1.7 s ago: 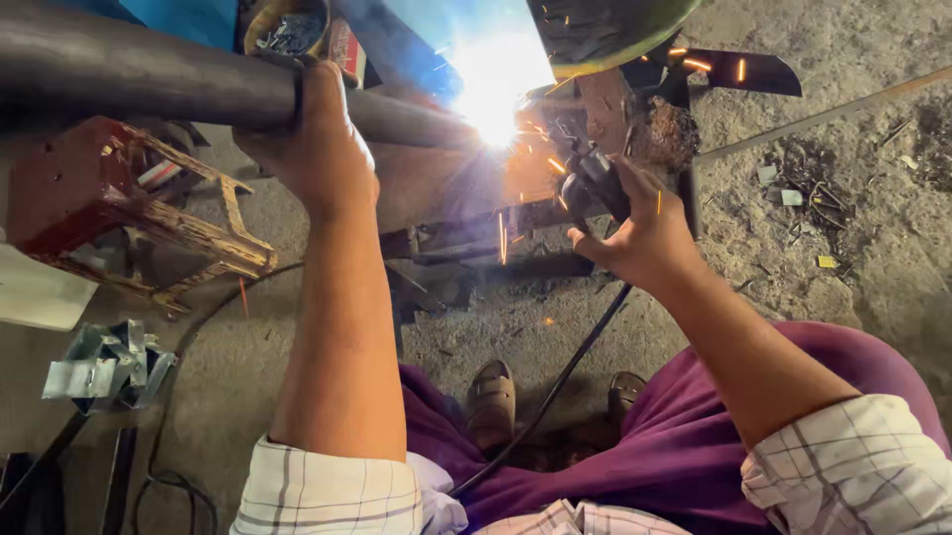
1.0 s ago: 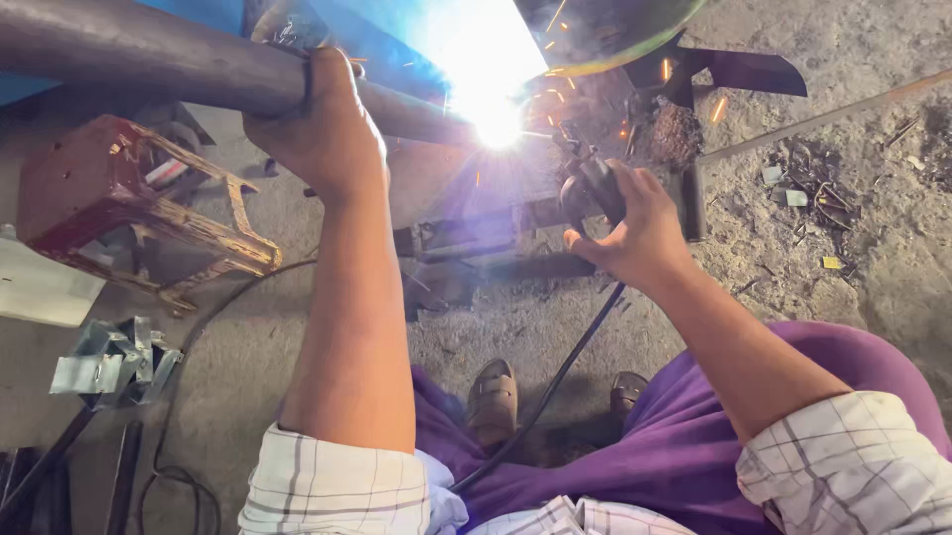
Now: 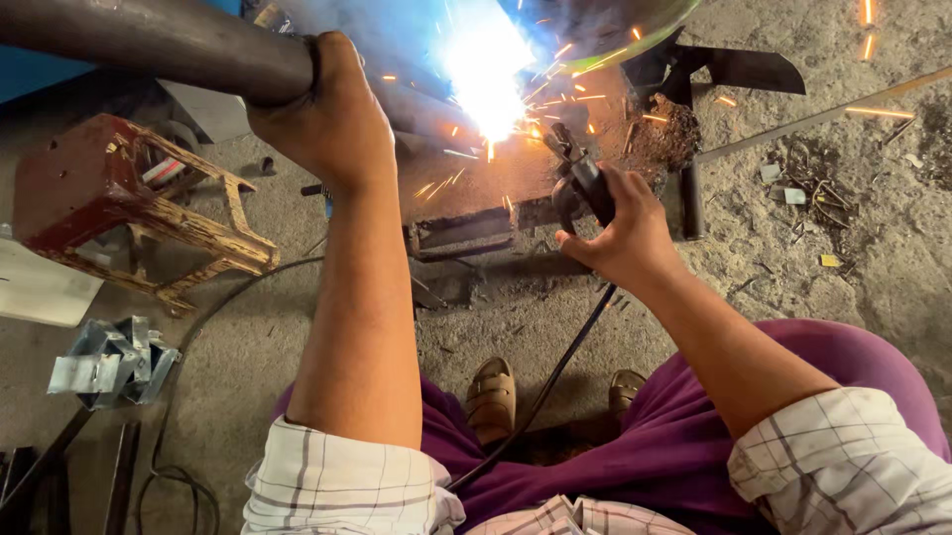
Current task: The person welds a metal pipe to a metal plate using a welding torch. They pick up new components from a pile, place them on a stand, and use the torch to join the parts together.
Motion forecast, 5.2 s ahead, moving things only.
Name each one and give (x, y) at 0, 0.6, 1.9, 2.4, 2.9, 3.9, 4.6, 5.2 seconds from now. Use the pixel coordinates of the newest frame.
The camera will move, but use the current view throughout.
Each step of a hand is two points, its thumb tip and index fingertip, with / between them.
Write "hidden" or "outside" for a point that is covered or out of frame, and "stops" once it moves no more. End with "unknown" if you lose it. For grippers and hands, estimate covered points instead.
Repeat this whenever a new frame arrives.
black welding electrode holder: (585, 183) (582, 180) (533, 226) (534, 228) (535, 230) (610, 168) (590, 176) (590, 180)
dark metal pipe with plate: (384, 101) (366, 128) (366, 143) (369, 142) (374, 139) (390, 124) (421, 70) (417, 63)
left hand: (325, 36)/(308, 43) (272, 88)/(227, 97) (245, 133)/(210, 131) (252, 123)/(206, 120) (241, 117)/(205, 113) (353, 93)/(303, 74) outside outside
right hand: (562, 238)/(600, 166) (553, 236)/(590, 162) (536, 270)/(544, 196) (539, 264)/(545, 197) (541, 269)/(546, 201) (568, 225)/(612, 158) (562, 226)/(603, 153) (561, 229)/(600, 162)

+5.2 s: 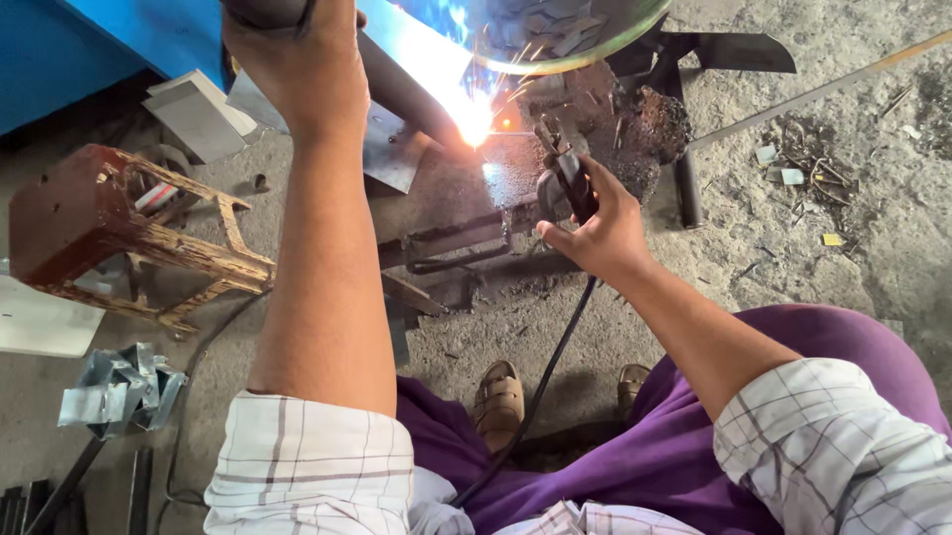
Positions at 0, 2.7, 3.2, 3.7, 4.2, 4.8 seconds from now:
black welding electrode holder: (567, 175) (603, 135) (647, 83) (564, 114) (563, 120) (558, 122)
dark metal pipe with plate: (379, 74) hidden (350, 159) (364, 210) (425, 223) (441, 234)
right hand: (542, 227)/(576, 157) (564, 180)/(592, 133) (636, 103)/(632, 77) (537, 202)/(587, 80) (543, 199)/(581, 89) (550, 188)/(572, 97)

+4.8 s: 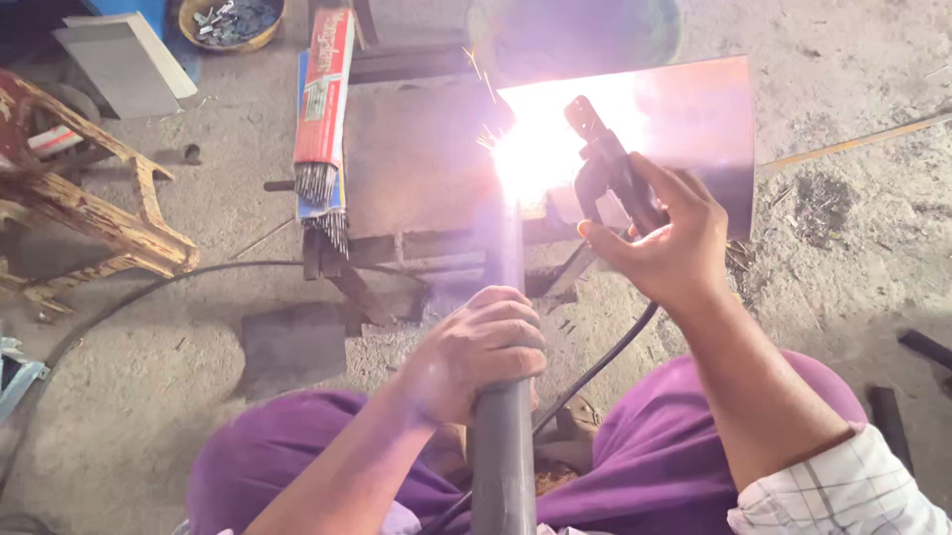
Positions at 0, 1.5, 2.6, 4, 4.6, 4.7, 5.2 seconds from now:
dark metal pipe with plate: (504, 245) (502, 235) (501, 245) (552, 233) (547, 237) stops
left hand: (539, 401)/(536, 368) (525, 397)/(540, 356) (523, 403)/(539, 361) (575, 400)/(616, 383) (569, 416)/(613, 385) (565, 419)/(615, 383) (568, 410)/(612, 376)

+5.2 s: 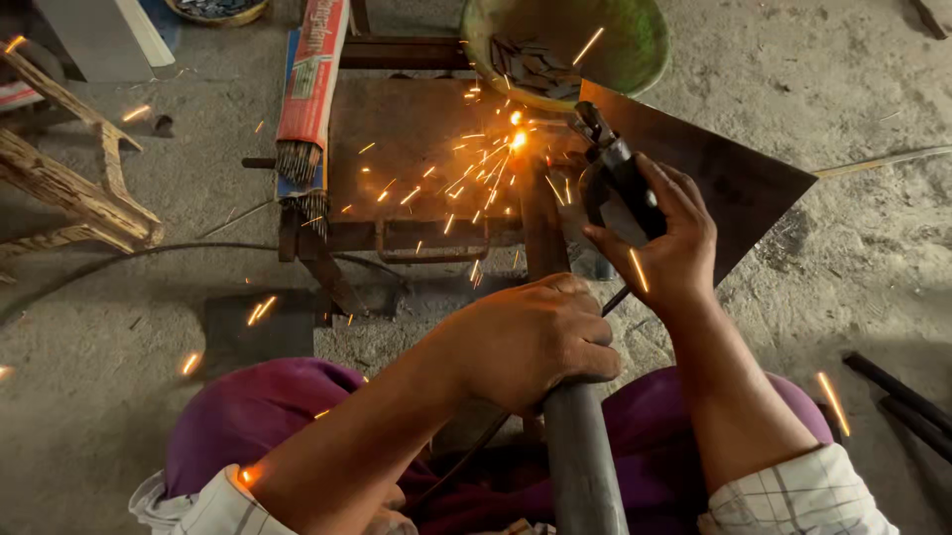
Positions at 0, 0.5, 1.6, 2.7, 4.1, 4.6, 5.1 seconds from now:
black welding electrode holder: (619, 172) (613, 190) (624, 187) (620, 192) (611, 195) (611, 197) (598, 200)
left hand: (555, 409)/(601, 378) (559, 405)/(606, 374) (560, 393)/(602, 367) (560, 385)/(599, 357) (549, 380)/(585, 349) (559, 374)/(594, 332) (559, 371)/(588, 331)
right hand: (591, 232)/(636, 160) (586, 238)/(627, 169) (591, 234)/(639, 172) (591, 241)/(623, 186) (581, 240)/(621, 182) (575, 239)/(621, 189) (574, 237)/(606, 198)

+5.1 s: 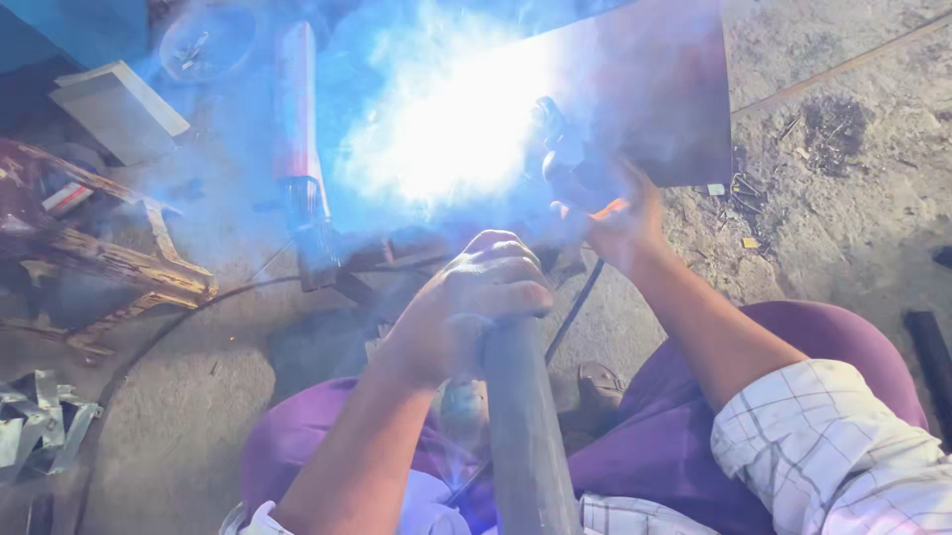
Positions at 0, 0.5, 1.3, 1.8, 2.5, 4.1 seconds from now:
black welding electrode holder: (573, 160) (579, 175) (574, 171) (571, 172) (785, 278) outside
dark metal pipe with plate: (494, 215) (493, 210) (490, 209) (484, 210) (446, 113) hidden
left hand: (533, 349)/(546, 305) (523, 331)/(544, 298) (529, 351)/(542, 303) (525, 344)/(533, 306) (656, 307)/(677, 220) (810, 266)/(818, 225)
right hand: (557, 205)/(582, 155) (552, 220)/(590, 157) (551, 218)/(584, 165) (549, 218)/(583, 161) (792, 266)/(773, 272) outside

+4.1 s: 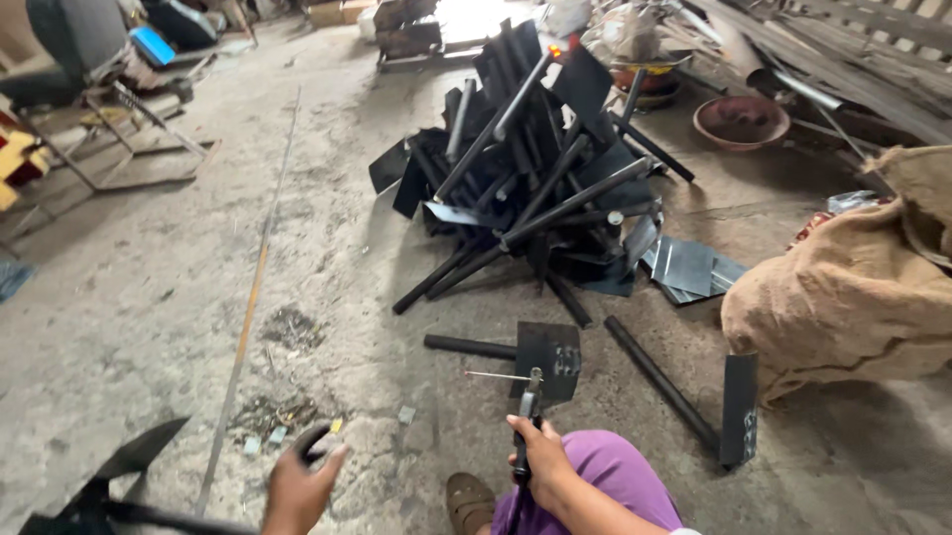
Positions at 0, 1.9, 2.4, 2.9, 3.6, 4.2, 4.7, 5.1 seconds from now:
black welding electrode holder: (528, 421) hidden hidden hidden (456, 406) (434, 407) (314, 451) outside
dark metal pipe with plate: hidden (141, 494) (182, 470) (197, 456) (295, 469) (211, 469) outside outside
left hand: (344, 450)/(326, 426) outside (261, 498)/(233, 519) (254, 482)/(238, 499) outside outside outside outside

